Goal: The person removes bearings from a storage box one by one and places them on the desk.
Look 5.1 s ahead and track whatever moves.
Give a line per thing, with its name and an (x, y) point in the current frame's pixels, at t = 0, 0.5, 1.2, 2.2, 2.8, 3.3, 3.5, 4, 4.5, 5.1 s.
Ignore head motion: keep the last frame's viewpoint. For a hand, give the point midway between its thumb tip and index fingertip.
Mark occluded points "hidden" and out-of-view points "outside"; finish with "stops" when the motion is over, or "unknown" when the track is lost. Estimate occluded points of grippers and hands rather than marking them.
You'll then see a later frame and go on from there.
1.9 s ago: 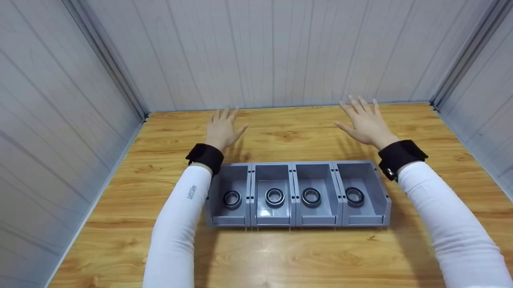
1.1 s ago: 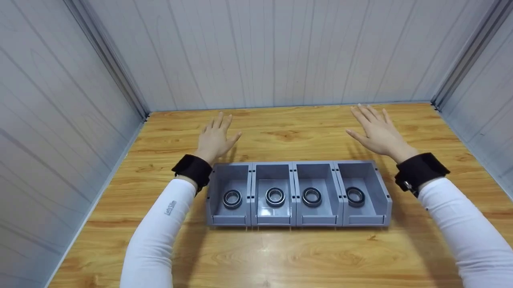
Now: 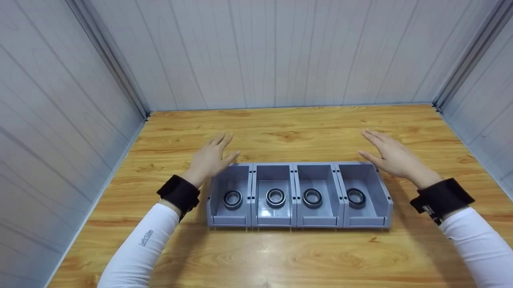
left hand: (233, 141) (227, 153) (220, 165) (213, 188) (213, 191) (212, 192) (213, 192) (216, 190) (217, 183) (219, 176)
right hand: (358, 141) (362, 152) (368, 164) (373, 184) (377, 189) (378, 190) (377, 190) (374, 188) (373, 183) (375, 178)

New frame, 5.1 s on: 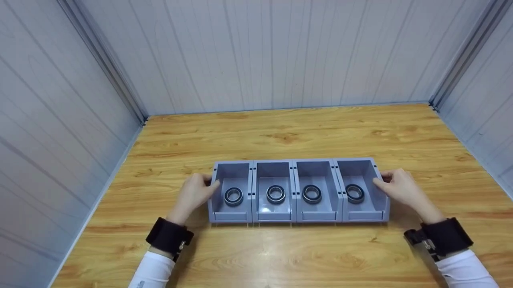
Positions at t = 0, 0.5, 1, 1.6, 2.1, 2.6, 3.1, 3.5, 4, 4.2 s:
gray four-compartment storage box: (298, 191) (300, 188) (300, 184) (300, 178) (301, 173) (300, 169) (301, 168) (302, 166) (302, 164) (302, 162)
black and silver ring bearing: (354, 193) (356, 189) (356, 186) (354, 180) (354, 175) (354, 171) (359, 170) (359, 168) (359, 167) (358, 164)
left hand: (216, 180) (216, 176) (218, 171) (220, 168) (222, 164) (224, 159) (218, 162) (219, 159) (220, 157) (221, 152)
right hand: (370, 180) (372, 175) (371, 171) (370, 167) (369, 158) (369, 154) (375, 151) stops

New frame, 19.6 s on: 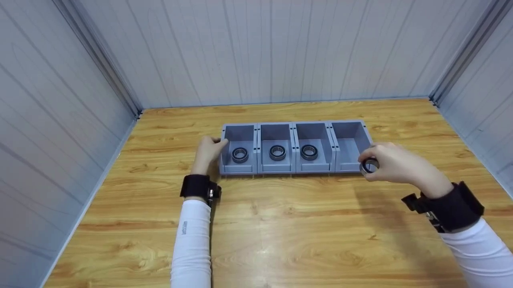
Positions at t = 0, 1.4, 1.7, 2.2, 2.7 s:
black and silver ring bearing: (370, 166) (374, 185) (374, 189) (372, 197) (370, 202)
right hand: (359, 168) (364, 187) (363, 192) (364, 200) (361, 206)

